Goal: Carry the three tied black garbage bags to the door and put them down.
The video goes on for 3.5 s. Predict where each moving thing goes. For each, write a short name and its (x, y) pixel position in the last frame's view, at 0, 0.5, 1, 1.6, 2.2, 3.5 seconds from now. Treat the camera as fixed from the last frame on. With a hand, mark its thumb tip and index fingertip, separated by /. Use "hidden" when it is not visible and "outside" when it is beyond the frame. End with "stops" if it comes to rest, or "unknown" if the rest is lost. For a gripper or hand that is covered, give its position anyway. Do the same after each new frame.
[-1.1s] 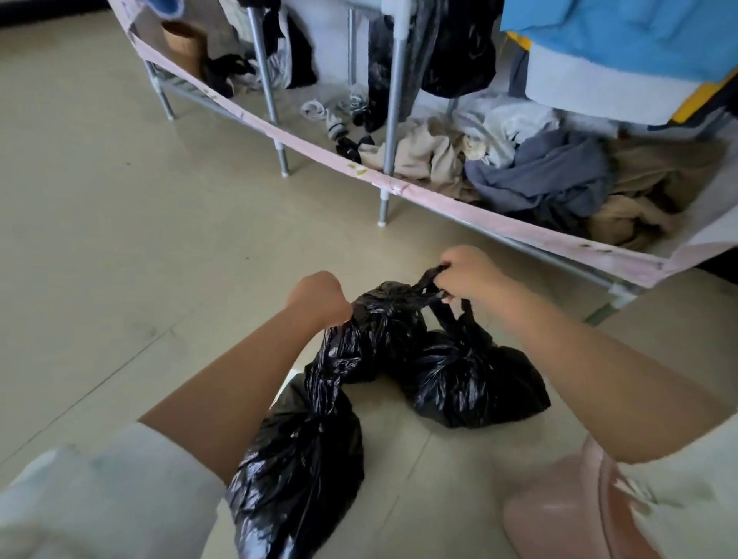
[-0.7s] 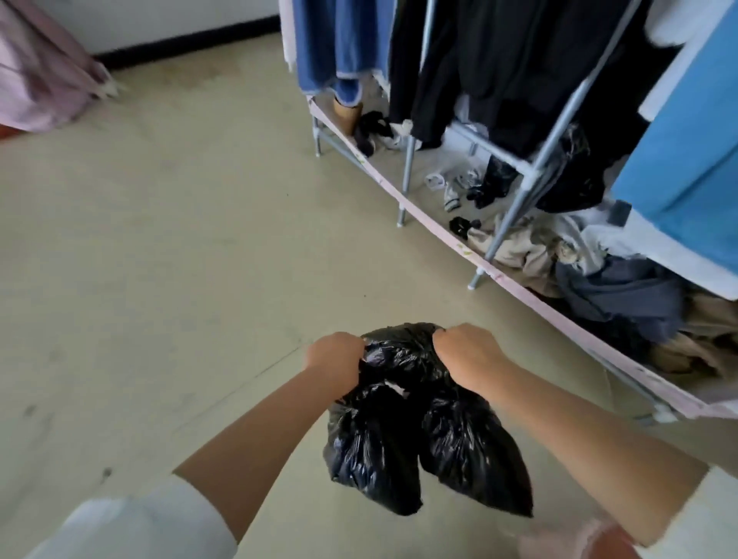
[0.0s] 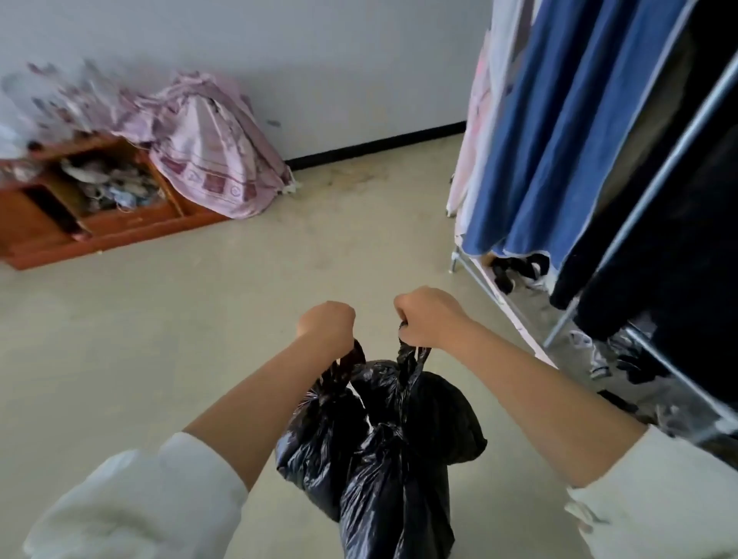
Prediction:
tied black garbage bag: (319, 440) (327, 207) (356, 123) (410, 78) (455, 61) (488, 95)
pair of tied black garbage bags: (409, 452) (379, 202) (392, 108) (435, 65) (474, 56) (500, 100)
left hand: (330, 329)/(342, 334) (316, 154)/(322, 160) (358, 83)/(361, 83) (414, 55)/(415, 58) (458, 51)/(458, 54) (489, 95)/(488, 98)
right hand: (411, 322)/(409, 322) (369, 145)/(366, 144) (393, 76)/(391, 75) (435, 42)/(430, 47) (477, 44)/(472, 48) (505, 98)/(504, 101)

